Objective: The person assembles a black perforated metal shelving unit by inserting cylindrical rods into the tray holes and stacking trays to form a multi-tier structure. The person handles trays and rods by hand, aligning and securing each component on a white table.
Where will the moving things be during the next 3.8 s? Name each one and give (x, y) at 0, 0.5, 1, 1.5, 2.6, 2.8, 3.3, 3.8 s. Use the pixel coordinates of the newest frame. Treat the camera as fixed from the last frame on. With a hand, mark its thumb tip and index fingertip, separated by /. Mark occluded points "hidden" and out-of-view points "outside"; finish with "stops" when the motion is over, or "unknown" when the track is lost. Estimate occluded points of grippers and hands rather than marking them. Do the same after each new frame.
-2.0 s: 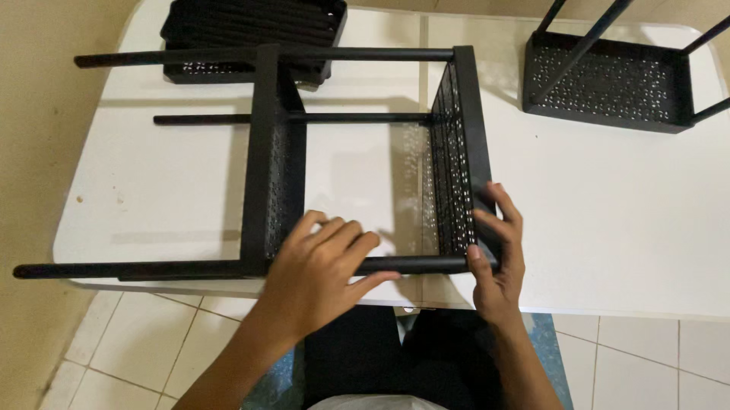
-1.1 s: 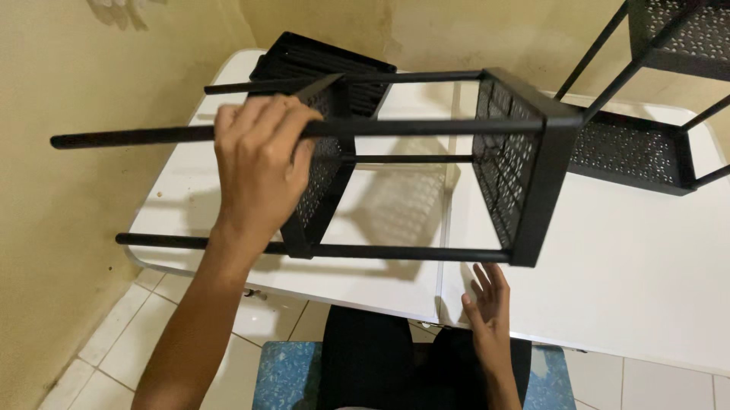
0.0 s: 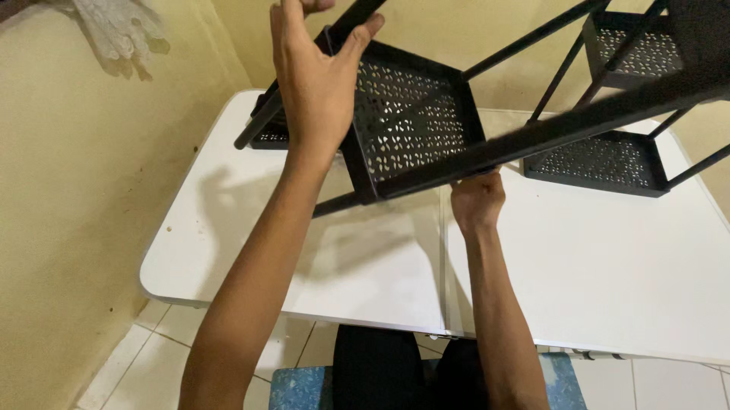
black two-tier rack with rod legs: (411, 120) (392, 117) (441, 133) (445, 127) (446, 134) stops
left hand: (373, 24)/(326, 2) (361, 181)/(293, 130) (347, 177)/(329, 147) (365, 218)/(364, 222) stops
right hand: (485, 164)/(485, 143) (491, 171)/(512, 146) (532, 186)/(563, 157) (486, 226)/(484, 219) (484, 235)/(482, 232) (485, 238)/(478, 239) (479, 228)/(477, 224) (479, 227)/(480, 222)

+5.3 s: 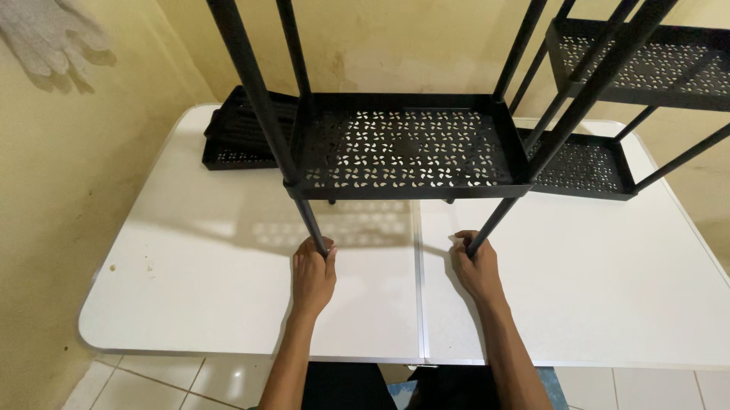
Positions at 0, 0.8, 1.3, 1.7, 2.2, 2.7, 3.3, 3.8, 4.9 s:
black two-tier rack with rod legs: (406, 146) (413, 156) (408, 150) (410, 149) (407, 150) (413, 148) (424, 138) (446, 116) (451, 77)
left hand: (336, 249)/(330, 244) (341, 248)/(333, 246) (329, 246)/(333, 237) (332, 244)/(325, 231) (297, 148)/(283, 115) (297, 149)/(305, 145) (346, 213)/(335, 192) (370, 207)/(364, 197) (379, 170)/(368, 172)
right hand: (459, 245)/(457, 240) (460, 244)/(466, 236) (461, 243)/(467, 236) (463, 245)/(461, 242) (458, 248)/(456, 240) (462, 242)/(458, 240) (472, 238)/(475, 232) (487, 219)/(495, 212) (487, 182)/(501, 173)

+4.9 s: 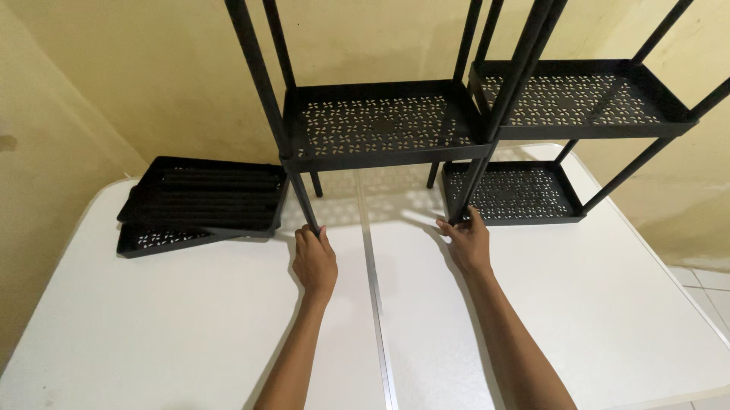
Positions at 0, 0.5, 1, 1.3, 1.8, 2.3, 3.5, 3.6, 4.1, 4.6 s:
black two-tier rack with rod legs: (386, 123) (378, 123) (383, 121) (385, 120) (386, 118) (384, 117) (387, 116) (390, 115) (397, 111) (393, 119)
left hand: (325, 228)/(315, 230) (322, 223)/(314, 229) (325, 224)/(315, 224) (326, 224)/(317, 225) (327, 226)/(321, 226) (326, 224)/(317, 222) (332, 229)/(317, 224) (335, 238)/(315, 224) (259, 286)/(241, 263) (221, 283)/(210, 271)
right hand: (440, 222)/(452, 211) (435, 228)/(451, 215) (437, 224)/(452, 223) (440, 225)/(451, 218) (445, 227)/(452, 221) (440, 222)/(452, 216) (441, 223)/(451, 219) (441, 222)/(451, 218) (442, 228)/(456, 206) (277, 311)/(266, 280)

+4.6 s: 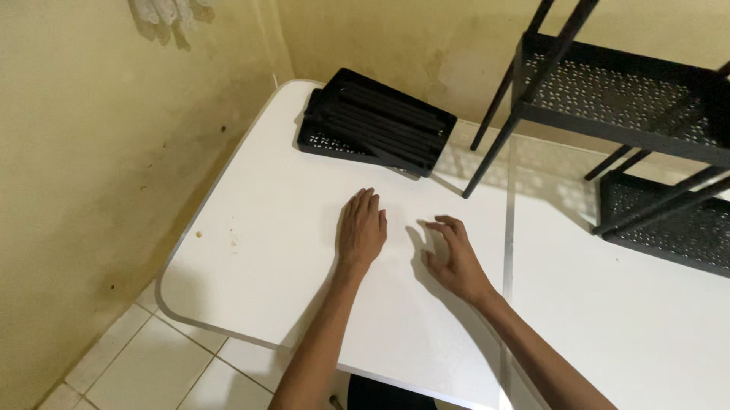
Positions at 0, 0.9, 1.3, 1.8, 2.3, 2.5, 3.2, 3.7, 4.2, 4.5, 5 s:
black perforated tray: (381, 121) (376, 172) (397, 219) (415, 265) (415, 265) (418, 270) stops
bunch of black rods: (388, 110) (388, 110) (388, 110) (388, 110) (388, 110) (388, 110) (413, 239) (417, 240) (415, 238) (431, 234) (560, 278)
bunch of black rods: (375, 133) (375, 133) (375, 133) (375, 133) (375, 133) (375, 133) (418, 283) (420, 287) (414, 281) (404, 283) (441, 239)
left hand: (382, 211)/(374, 196) (362, 199)/(338, 188) (382, 227)/(371, 207) (421, 292)/(411, 265) (417, 288)/(412, 271) (419, 288)/(414, 270) (420, 287)/(413, 268) (421, 290)/(411, 265) (436, 306)/(417, 264) (415, 309)/(418, 269) (448, 277)/(437, 249)
right hand: (428, 255)/(430, 224) (409, 231)/(405, 223) (439, 284)/(435, 278) (461, 333)/(460, 323) (465, 320)/(464, 295) (465, 309)/(466, 287) (455, 270)/(453, 249) (452, 269)/(448, 234) (447, 267)/(452, 238) (474, 265)/(479, 246) (527, 318)/(525, 318)

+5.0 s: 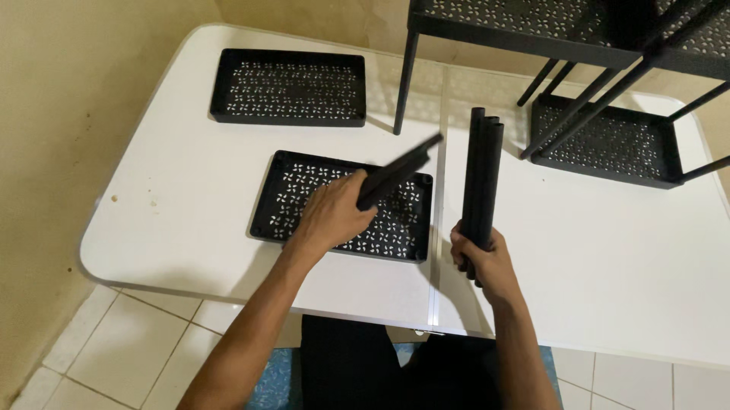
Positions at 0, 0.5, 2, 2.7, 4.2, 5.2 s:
bunch of black rods: (481, 194) (447, 216) (608, 137) (613, 133) (613, 137) (647, 159)
bunch of black rods: (386, 180) (418, 215) (477, 259) (472, 240) (470, 252) (471, 249)
left hand: (374, 208)/(363, 183) (429, 209)/(433, 216) (488, 249)/(485, 256) (481, 254)/(483, 246) (486, 246)/(485, 242) (487, 241)/(487, 240)
right hand: (453, 235)/(453, 237) (427, 248)/(432, 235) (600, 143)/(603, 145) (475, 290)/(484, 272) (581, 155)/(567, 141) (615, 156)/(623, 149)

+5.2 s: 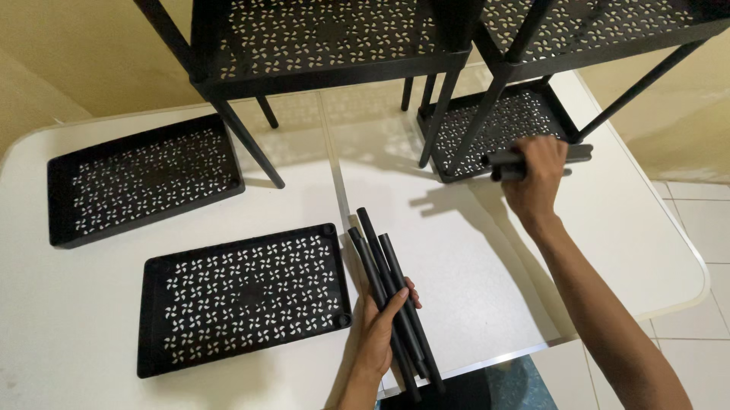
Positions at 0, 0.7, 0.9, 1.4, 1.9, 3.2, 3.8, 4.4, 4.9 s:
bunch of black rods: (536, 161) (488, 183) (484, 182) (492, 181) (493, 191) stops
bunch of black rods: (394, 302) (393, 307) (394, 310) (392, 313) (392, 313) (388, 299) (406, 329) (408, 325) (418, 295)
black cylindrical rod: hidden hidden hidden hidden hidden hidden (493, 243) (514, 223) (514, 223)
black cylindrical rod: hidden hidden hidden hidden hidden hidden (413, 314) (451, 282) (525, 241)
left hand: (408, 289)/(409, 284) (408, 293)/(409, 289) (407, 296)/(409, 292) (405, 297)/(408, 292) (404, 300)/(406, 291) (398, 290)/(402, 269) (412, 300)/(406, 275) (413, 295)/(407, 269) (422, 295)/(432, 284)
right hand: (511, 156)/(514, 149) (460, 199)/(453, 178) (457, 193)/(453, 174) (469, 199)/(476, 162) (478, 219)/(483, 197) (473, 288)/(471, 260) (520, 271)/(527, 246) (478, 310)/(469, 290) (440, 339)/(436, 310)

